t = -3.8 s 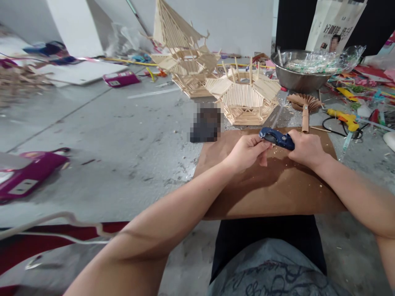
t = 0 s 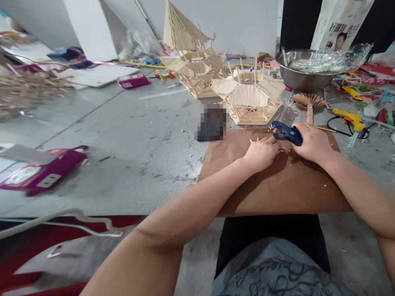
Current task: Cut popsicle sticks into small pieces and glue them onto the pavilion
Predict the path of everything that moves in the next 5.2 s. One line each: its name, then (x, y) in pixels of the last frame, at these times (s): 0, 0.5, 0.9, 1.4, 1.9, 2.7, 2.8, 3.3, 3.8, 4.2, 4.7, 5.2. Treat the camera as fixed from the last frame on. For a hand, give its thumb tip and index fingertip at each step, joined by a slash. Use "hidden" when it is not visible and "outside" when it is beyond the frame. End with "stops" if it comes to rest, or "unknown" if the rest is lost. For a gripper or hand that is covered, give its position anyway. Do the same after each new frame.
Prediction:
left hand: (279, 151)/(278, 151) (269, 145)/(275, 141) (257, 130)/(258, 131) (273, 134)/(269, 136) (278, 141)/(275, 144) (273, 144)/(270, 152) (273, 144)/(270, 153) (273, 145)/(270, 153) (272, 146)/(270, 153) (271, 146)/(270, 152) (276, 145)/(271, 152) (276, 146)/(271, 153)
right hand: (293, 141)/(291, 129) (294, 141)/(292, 127) (294, 140)/(294, 126) (284, 141)/(291, 125) (282, 145)/(289, 125) (290, 143)/(291, 129) (290, 144)/(291, 130) (292, 144)/(291, 133) (293, 145)/(293, 135) stops

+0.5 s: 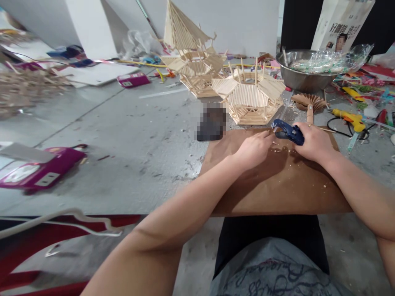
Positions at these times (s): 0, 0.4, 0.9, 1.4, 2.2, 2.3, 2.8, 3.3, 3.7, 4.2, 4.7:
blue hand cutter: (290, 132) (291, 130) (291, 131) (289, 134) (286, 136) (286, 136) (285, 137) stops
left hand: (269, 145)/(275, 142) (257, 130)/(258, 131) (273, 134)/(269, 136) (278, 141)/(275, 144) (273, 144)/(270, 152) (272, 144)/(270, 154) (272, 145)/(270, 154) (272, 146)/(270, 153) (271, 146)/(270, 152) (276, 145)/(271, 152) (275, 146)/(271, 153)
right hand: (294, 141)/(292, 127) (294, 140)/(294, 126) (284, 141)/(291, 125) (282, 145)/(288, 125) (290, 144)/(291, 129) (290, 144)/(291, 130) (291, 145)/(291, 133) (293, 146)/(292, 135) stops

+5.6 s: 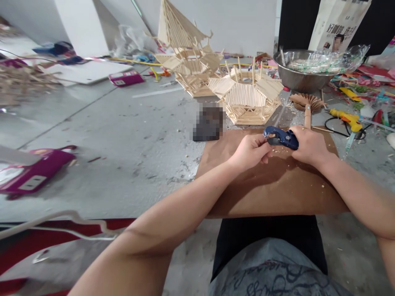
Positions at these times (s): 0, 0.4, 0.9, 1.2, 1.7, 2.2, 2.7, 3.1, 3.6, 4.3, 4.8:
blue hand cutter: (283, 138) (282, 138) (282, 140) (282, 140) (282, 140) (283, 139) (283, 140) (298, 123) (283, 137) stops
right hand: (290, 146)/(288, 134) (290, 146)/(289, 135) (292, 147)/(290, 138) (292, 148)/(291, 139) (291, 148)/(291, 141) (290, 144)/(291, 137) (290, 148)/(290, 141) (294, 136)/(296, 128) (287, 144)/(289, 132) (291, 147)/(290, 135) (291, 146)/(291, 137)

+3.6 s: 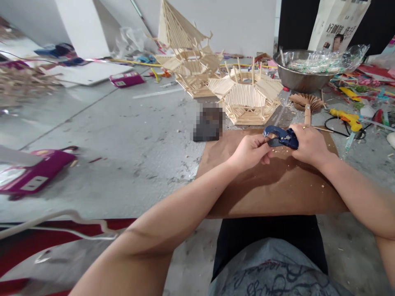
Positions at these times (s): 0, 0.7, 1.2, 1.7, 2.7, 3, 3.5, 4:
right hand: (287, 144)/(289, 132) (291, 147)/(290, 135) (291, 146)/(290, 137) (290, 148)/(291, 141) (290, 145)/(290, 133) (290, 146)/(289, 134) (291, 147)/(291, 137) (290, 147)/(292, 138)

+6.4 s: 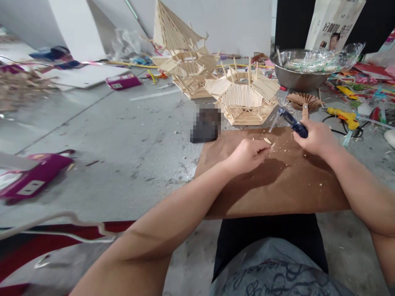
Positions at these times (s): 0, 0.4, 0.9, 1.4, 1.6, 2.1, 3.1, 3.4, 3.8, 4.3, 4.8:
blue hand cutter: (295, 124) (282, 137) (280, 137) (278, 139) (278, 140) (278, 141) (287, 132) (282, 137) stops
small wooden stick piece: (272, 146) (268, 137) (266, 137) (264, 138) (264, 138) (263, 141) (270, 138) (268, 137) (266, 137) stops
left hand: (270, 150)/(266, 159) (274, 145)/(267, 154) (269, 146)/(267, 150) (268, 148)/(270, 150) (267, 147)/(269, 152) (265, 148)/(268, 153) (275, 144)/(270, 152) (274, 145)/(269, 152) (274, 146)/(269, 153) (274, 147)/(269, 155) (277, 145)/(269, 153)
right hand: (294, 136)/(296, 131) (290, 145)/(288, 131) (287, 147)/(287, 133) (285, 148)/(284, 135) (285, 148)/(285, 136) (286, 149)/(286, 137) (289, 143)/(291, 132) (288, 146)/(287, 133) (287, 146)/(287, 135) (287, 147)/(288, 138) (286, 147)/(289, 140)

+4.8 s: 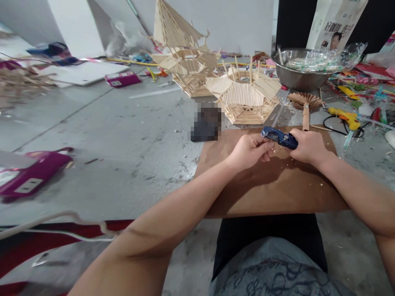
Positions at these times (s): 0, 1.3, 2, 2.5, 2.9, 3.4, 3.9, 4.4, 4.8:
blue hand cutter: (281, 138) (281, 137) (281, 137) (287, 129) (287, 132) (288, 129) (289, 129) (288, 128) (290, 126)
left hand: (278, 144)/(270, 152) (277, 143)/(270, 151) (274, 145)/(269, 154) (259, 139)/(255, 148) (254, 142)/(247, 147) (260, 139)/(262, 137) (269, 142)/(268, 143) (269, 141)/(269, 141) (271, 128)/(271, 131)
right hand: (287, 146)/(289, 139) (289, 144)/(290, 133) (293, 144)/(293, 136) (292, 138)/(297, 129) (291, 140)/(294, 131) (293, 138)/(295, 129) (294, 139)/(295, 129) (294, 138)/(294, 127) (293, 137)/(294, 125)

